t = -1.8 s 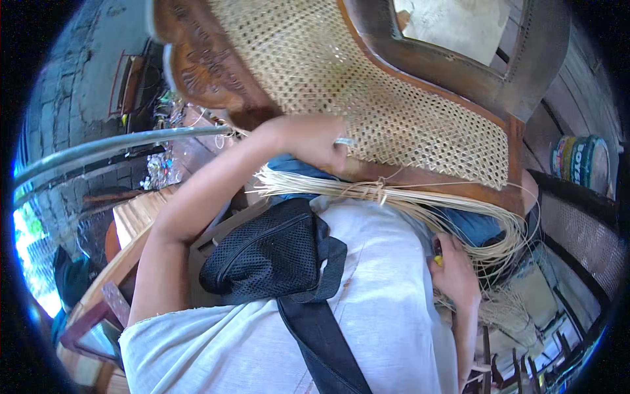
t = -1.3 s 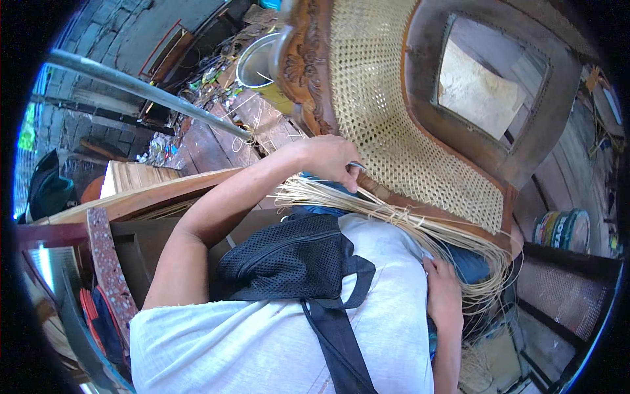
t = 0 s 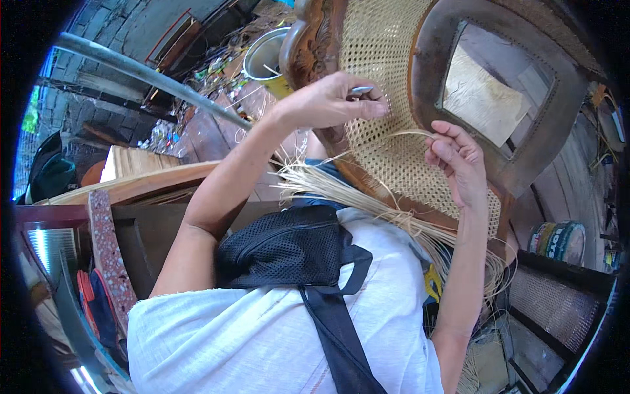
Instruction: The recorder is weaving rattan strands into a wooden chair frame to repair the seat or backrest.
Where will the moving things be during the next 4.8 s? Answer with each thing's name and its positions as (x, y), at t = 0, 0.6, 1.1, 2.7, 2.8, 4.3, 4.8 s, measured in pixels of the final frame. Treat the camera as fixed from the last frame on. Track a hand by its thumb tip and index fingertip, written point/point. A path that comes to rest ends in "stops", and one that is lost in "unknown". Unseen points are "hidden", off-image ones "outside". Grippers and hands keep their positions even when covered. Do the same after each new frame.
small metal tool with pale blue handle: (359, 92) (372, 164) outside (387, 184) (385, 184) hidden hidden
long single rattan strand: (408, 133) (398, 108) (337, 91) (447, 223) (450, 224) (496, 321) hidden
left hand: (388, 111)/(388, 106) (377, 188)/(373, 183) (239, 13)/(228, 11) (396, 200)/(395, 200) (396, 203)/(395, 203) (412, 227)/(412, 224) (557, 324)/(573, 305)
right hand: (438, 144)/(434, 126) (391, 202)/(387, 195) (410, 197)/(405, 200) (493, 229)/(494, 218) (496, 239)/(498, 229) unknown

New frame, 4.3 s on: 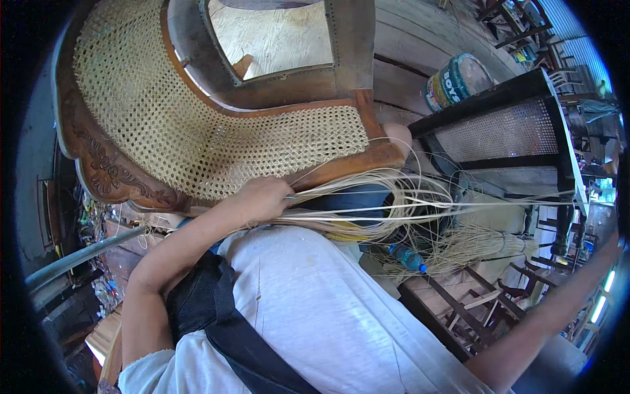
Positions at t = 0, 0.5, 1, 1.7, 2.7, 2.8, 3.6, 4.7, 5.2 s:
small metal tool with pale blue handle: hidden hidden (380, 65) (370, 108) (397, 56) (383, 66) (362, 63) (240, 125) (277, 144)
long single rattan strand: (443, 206) (568, 168) (469, 50) (467, 83) (488, 52) (476, 62) (453, 59) (425, 94) (365, 144)
left hand: (287, 204)/(287, 200) (500, 181)/(506, 144) (415, 86)/(412, 85) (400, 124)/(396, 121) (419, 68)/(418, 73) (400, 79)/(398, 79) (390, 69)/(395, 74) (291, 114)/(293, 115) (315, 138)/(316, 139)

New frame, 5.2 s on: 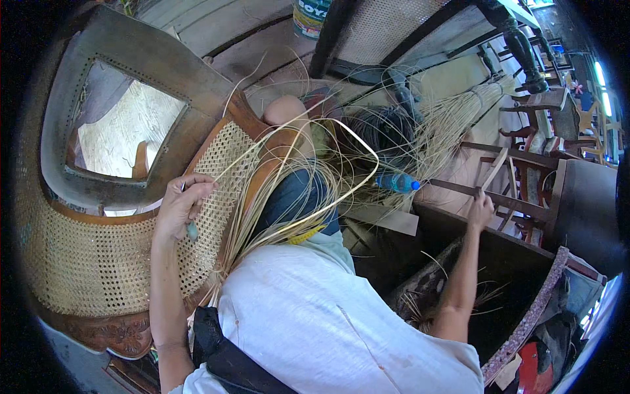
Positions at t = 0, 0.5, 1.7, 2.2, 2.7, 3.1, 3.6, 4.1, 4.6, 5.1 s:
small metal tool with pale blue handle: (190, 222) (191, 230) (208, 243) (199, 171) (149, 173) (190, 143) (202, 182) (146, 282) (161, 200) (146, 231)
long single rattan strand: (254, 148) (251, 140) (254, 149) (239, 112) (181, 75) (257, 49) (249, 120) (224, 119) (166, 129) (150, 116)
white wax lump: hidden hidden hidden (365, 151) (304, 141) (291, 95) (261, 50) outside (189, 64) outside
left hand: (209, 188)/(214, 184) (205, 199)/(209, 194) (219, 209)/(222, 203) (222, 163)/(221, 158) (162, 149)/(165, 149) (216, 109)/(216, 100) (215, 163)/(215, 151) (159, 269)/(160, 260) (164, 185)/(171, 181) (109, 253)/(111, 249)
right hand: (482, 192)/(478, 198) (437, 307)/(440, 309) (449, 252)/(452, 254) (365, 157)/(359, 138) (307, 158)/(308, 144) (284, 108)/(270, 73) (251, 53)/(255, 48) outside (175, 75)/(184, 61) outside

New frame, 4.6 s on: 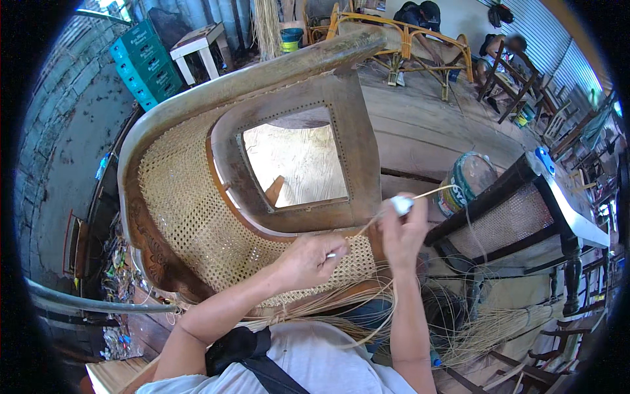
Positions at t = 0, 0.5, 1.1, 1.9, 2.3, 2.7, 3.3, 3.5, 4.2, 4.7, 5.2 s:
small metal tool with pale blue handle: (331, 255) (296, 254) (259, 253) (315, 243) (308, 241) (301, 239) (290, 235) (312, 249) (296, 241) hidden hidden
long single rattan strand: (366, 227) (357, 205) (364, 230) (392, 226) (392, 233) (395, 245) (367, 220) (340, 209) (384, 213) (379, 216) (387, 221)
white wax lump: (401, 205) (479, 198) (468, 200) (459, 205) (516, 229) (546, 259) (402, 239) (355, 243) (480, 188) (425, 223) (523, 235)
left hand: (343, 252)/(345, 253) (237, 226)/(236, 224) (275, 252)/(270, 254) (333, 247)/(335, 242) (256, 229)/(258, 231) (232, 218)/(236, 220) (308, 228)/(312, 221) (319, 240)/(328, 216) (313, 242)/(316, 244) (325, 208)/(322, 191) (262, 216)/(264, 216)
right hand: (390, 203)/(399, 200) (470, 194)/(475, 194) (462, 195)/(467, 197) (451, 200)/(458, 200) (511, 223)/(515, 228) (544, 253)/(548, 257) (398, 242)/(390, 214) (355, 246)/(339, 224) (477, 182)/(480, 172) (409, 224)/(420, 217) (520, 227)/(525, 228)

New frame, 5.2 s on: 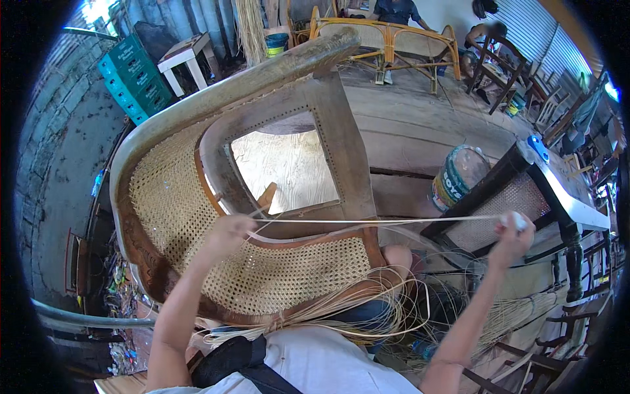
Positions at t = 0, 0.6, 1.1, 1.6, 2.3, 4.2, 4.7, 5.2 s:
small metal tool with pale blue handle: hidden hidden (232, 242) (296, 248) (310, 271) (300, 267) (316, 250) (348, 218)
long single rattan strand: (374, 221) (393, 246) (271, 170) (368, 271) (380, 191) (260, 288) (284, 271) (295, 263)
white wax lump: (516, 222) (427, 238) (483, 381) hidden hidden hidden hidden hidden
left hand: (250, 226)/(252, 226) (367, 261)/(361, 261) (252, 211)/(256, 212) (309, 258)/(311, 254) (330, 238)/(333, 234) (224, 306)/(224, 300) (260, 284)/(265, 282) (263, 288)/(266, 289)
right hand: (513, 214)/(517, 215) (423, 234)/(432, 231) (478, 379)/(482, 380) (511, 255)/(510, 257) (356, 288)/(361, 261) (294, 273)/(300, 267) (304, 262)/(310, 260) (328, 238)/(332, 238)

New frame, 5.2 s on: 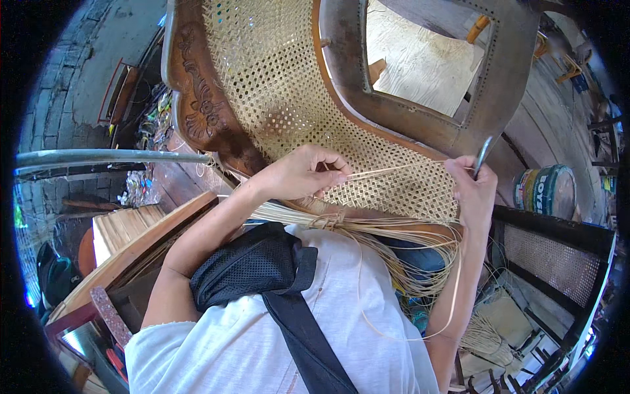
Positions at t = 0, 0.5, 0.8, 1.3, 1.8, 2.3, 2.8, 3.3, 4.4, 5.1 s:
yellow-handled snips: hidden hidden (388, 276) (388, 276) (403, 297) (418, 320) (432, 295) (487, 305) (414, 250) hidden
small metal tool with pale blue handle: (481, 160) (534, 186) (502, 314) (394, 301) (414, 311) (437, 321) (450, 303) (462, 308) hidden (381, 213)
long single rattan strand: (399, 168) (407, 162) (442, 150) (447, 227) (459, 193) (410, 174) (452, 196) (445, 182) (447, 262) (338, 171)
left hand: (346, 177)/(346, 179) (346, 171)/(347, 168) (396, 175)/(400, 174) (405, 220)/(412, 219) (412, 205)/(415, 204) (372, 188)/(379, 186) (396, 202)/(401, 202) (404, 195)/(409, 197) (378, 220)/(381, 220) (118, 100)/(124, 86)
right hand: (448, 164)/(451, 166) (526, 180)/(524, 179) (504, 301)/(503, 296) (387, 292)/(392, 291) (394, 276)/(395, 254) (420, 335)/(421, 311) (419, 310)/(425, 290) (496, 317)/(502, 300) (388, 252)/(393, 248) (334, 234)/(333, 221)

